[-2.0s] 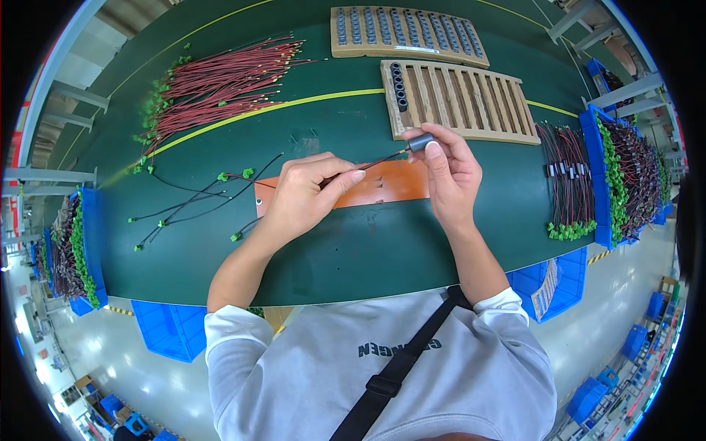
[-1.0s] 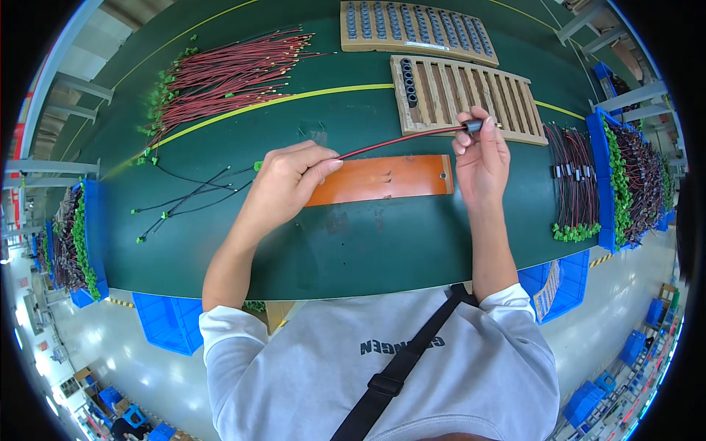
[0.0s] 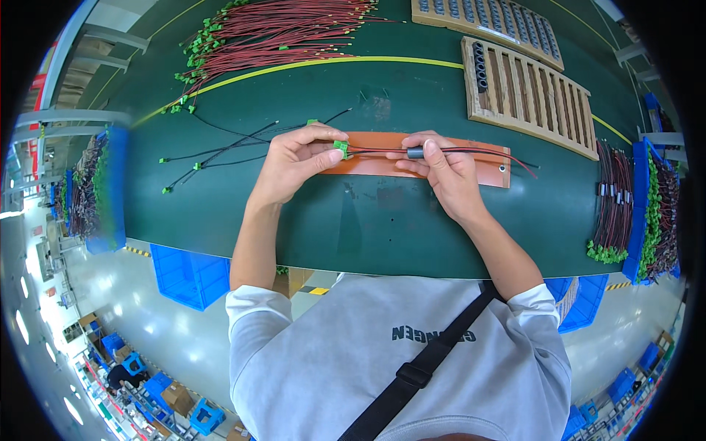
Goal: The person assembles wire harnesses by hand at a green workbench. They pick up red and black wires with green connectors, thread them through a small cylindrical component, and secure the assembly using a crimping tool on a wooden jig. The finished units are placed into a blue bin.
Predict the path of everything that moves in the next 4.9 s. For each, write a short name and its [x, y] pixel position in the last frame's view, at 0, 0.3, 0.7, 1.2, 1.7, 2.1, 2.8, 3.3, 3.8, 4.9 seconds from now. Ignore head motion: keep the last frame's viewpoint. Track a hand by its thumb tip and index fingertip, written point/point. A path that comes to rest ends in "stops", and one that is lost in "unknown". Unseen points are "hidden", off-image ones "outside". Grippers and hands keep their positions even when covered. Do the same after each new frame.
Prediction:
dark gray cylindrical ferrite core: [416, 152] [404, 150] [402, 149] [401, 150] [400, 149] [404, 148] [400, 155] hidden hidden [399, 154]
red and black wire pair with green connectors: [432, 151] [428, 145] [427, 144] [427, 143] [423, 145] [423, 147] [421, 153] [423, 128] [362, 135] [375, 113]
left hand: [339, 157]/[345, 138] [332, 150]/[336, 133] [333, 148]/[335, 137] [348, 187]/[348, 167] [338, 162]/[339, 147] [338, 165]/[336, 150] [346, 162]/[349, 138] [381, 169]/[409, 146] [283, 105]/[294, 81] [363, 164]/[357, 157]
right hand: [430, 140]/[404, 143] [417, 135]/[395, 146] [413, 133]/[394, 140] [412, 134]/[394, 141] [407, 145]/[393, 141] [406, 154]/[392, 140] [394, 156]/[387, 148] [383, 165]/[382, 157] [387, 159]/[385, 167] [400, 133]/[391, 150]

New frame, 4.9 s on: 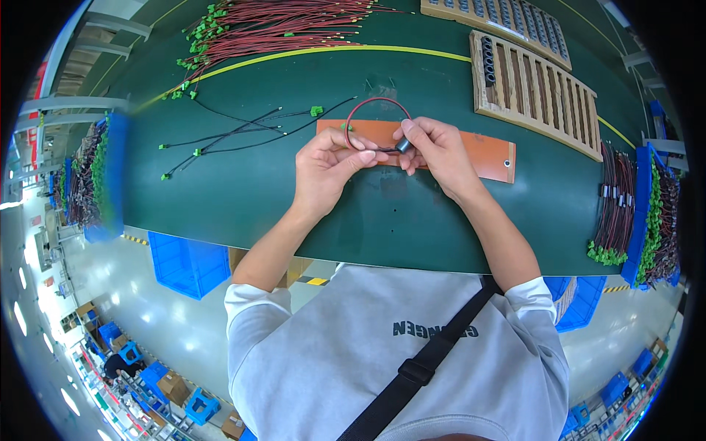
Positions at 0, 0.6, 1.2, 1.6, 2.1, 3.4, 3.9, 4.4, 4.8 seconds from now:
dark gray cylindrical ferrite core: [404, 144] [403, 144] [399, 145] [396, 142] [421, 148] hidden hidden [438, 154] [417, 145]
red and black wire pair with green connectors: [381, 101] [382, 103] [385, 111] [377, 128] [433, 146] [417, 151] [416, 156] [415, 159] [413, 150]
left hand: [368, 153]/[361, 146] [372, 157]/[366, 152] [390, 157]/[384, 155] [399, 154]/[392, 150] [413, 145]/[416, 138] [437, 149]/[441, 151] [440, 149]/[443, 154] [438, 139]/[442, 144] [419, 165]/[419, 137]
right hand: [406, 123]/[396, 140] [406, 121]/[394, 139] [401, 124]/[394, 131] [406, 138]/[400, 129] [463, 143]/[458, 136] [456, 147]/[455, 149] [450, 151]/[449, 150] [450, 149]/[452, 153] [454, 144]/[460, 153]

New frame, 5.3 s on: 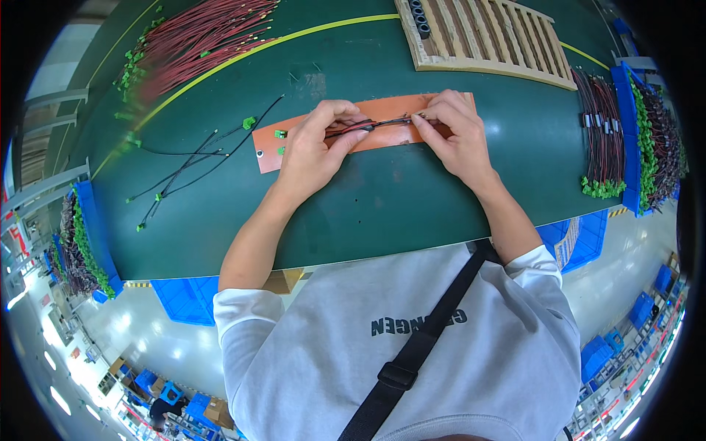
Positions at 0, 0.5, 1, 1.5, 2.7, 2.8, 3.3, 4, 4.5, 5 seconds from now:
dark gray cylindrical ferrite core: [364, 126] [365, 129] [364, 131] [363, 133] [369, 131] [374, 128] [381, 123] hidden hidden hidden
red and black wire pair with green connectors: [359, 128] [364, 131] [364, 133] [361, 136] [367, 128] [371, 127] [377, 124] [374, 113] stops
left hand: [361, 133]/[355, 111] [357, 146]/[359, 138] [355, 150]/[356, 144] [353, 137]/[355, 133] [365, 138]/[359, 131] [368, 135]/[363, 128] [385, 132]/[385, 101] [405, 117]/[407, 108] [403, 114]/[403, 113] [400, 115]/[401, 115]

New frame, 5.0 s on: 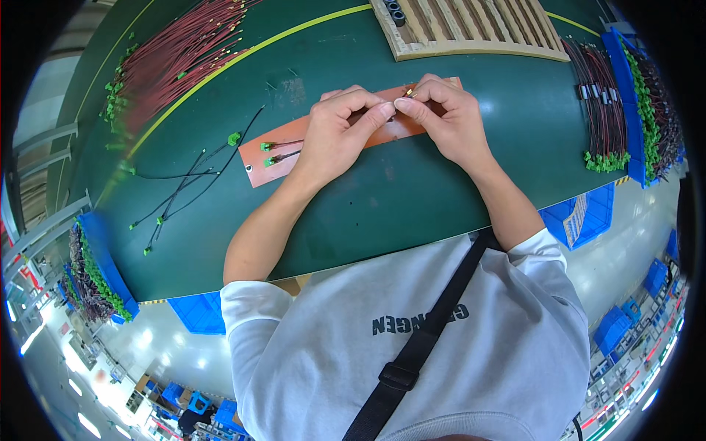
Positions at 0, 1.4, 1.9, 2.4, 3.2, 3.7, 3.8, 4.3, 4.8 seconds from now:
dark gray cylindrical ferrite core: hidden [367, 123] [365, 123] [372, 121] [379, 118] [381, 117] [382, 117] [378, 119] [372, 119]
red and black wire pair with green connectors: [357, 116] [364, 124] [361, 124] [366, 123] [375, 119] [378, 118] [378, 118] [374, 120] [372, 120]
left hand: [386, 110]/[386, 109] [341, 138]/[335, 111] [364, 132]/[351, 99] [370, 129]/[360, 100] [378, 124]/[374, 102] [375, 125]/[370, 117] [375, 125]/[369, 116] [377, 125]/[374, 111] [377, 125]/[380, 105]
right hand: [396, 103]/[411, 107] [410, 108]/[427, 113] [400, 110]/[416, 116] [403, 111]/[419, 117] [445, 93]/[456, 101] [424, 108]/[438, 100] [422, 106]/[434, 101] [438, 88]/[444, 90] [417, 99]/[421, 91]

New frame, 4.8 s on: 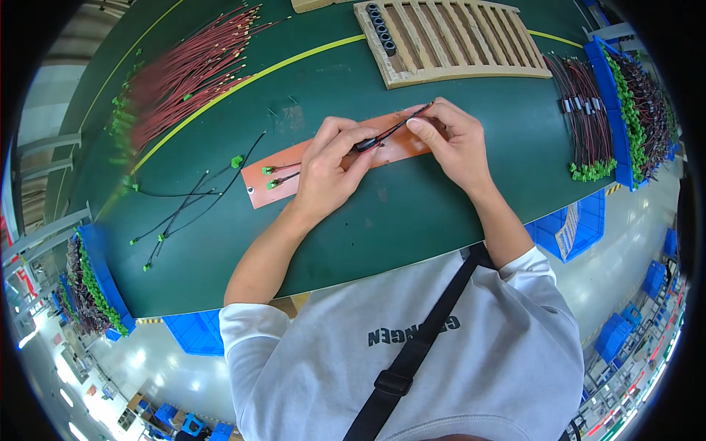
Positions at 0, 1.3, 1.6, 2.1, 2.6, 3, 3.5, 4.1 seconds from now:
red and black wire pair with green connectors: [365, 146] [356, 147] [347, 161] [353, 161] [354, 161] [366, 154] [362, 152] [362, 147]
left hand: [370, 151]/[373, 132] [367, 157]/[366, 138] [369, 158]/[374, 154] [378, 155]/[386, 158] [379, 156]/[385, 163] [342, 134]/[344, 125] [368, 162]/[364, 144] [365, 157]/[361, 141]
right hand: [407, 125]/[410, 118] [431, 98]/[410, 99] [415, 109]/[394, 117] [394, 131]/[378, 134] [394, 131]/[381, 139] [423, 121]/[417, 121] [424, 118]/[417, 115] [422, 123]/[428, 119]

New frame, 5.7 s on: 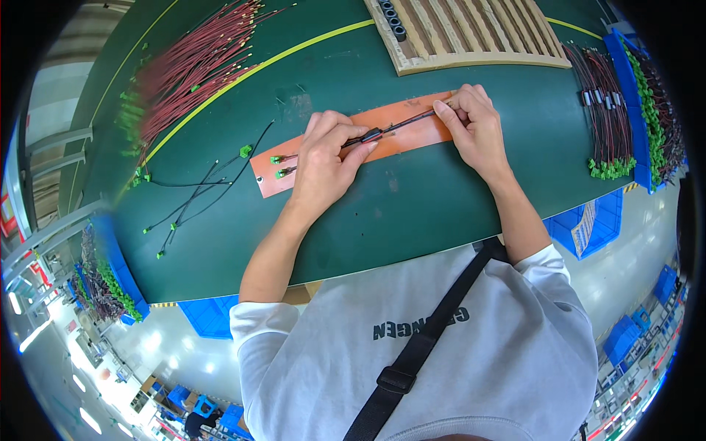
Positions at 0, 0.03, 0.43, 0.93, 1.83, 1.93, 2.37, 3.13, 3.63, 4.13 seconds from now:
red and black wire pair with green connectors: [368, 137] [368, 136] [376, 134] [376, 132] [399, 114] [399, 114] [397, 115] [374, 140] [372, 132] [380, 137]
left hand: [371, 145]/[363, 131] [371, 145]/[363, 131] [378, 139]/[373, 128] [358, 147]/[355, 122] [430, 115]/[427, 119] [429, 114]/[428, 117] [428, 118]/[426, 119] [429, 115]/[424, 115] [382, 141]/[379, 125] [364, 136]/[376, 133]
right hand: [436, 105]/[453, 116] [437, 105]/[453, 117] [443, 106]/[459, 117] [446, 105]/[462, 115] [442, 109]/[455, 117] [441, 108]/[454, 117] [442, 104]/[458, 117] [441, 107]/[452, 116] [451, 94]/[442, 102] [437, 97]/[436, 105]

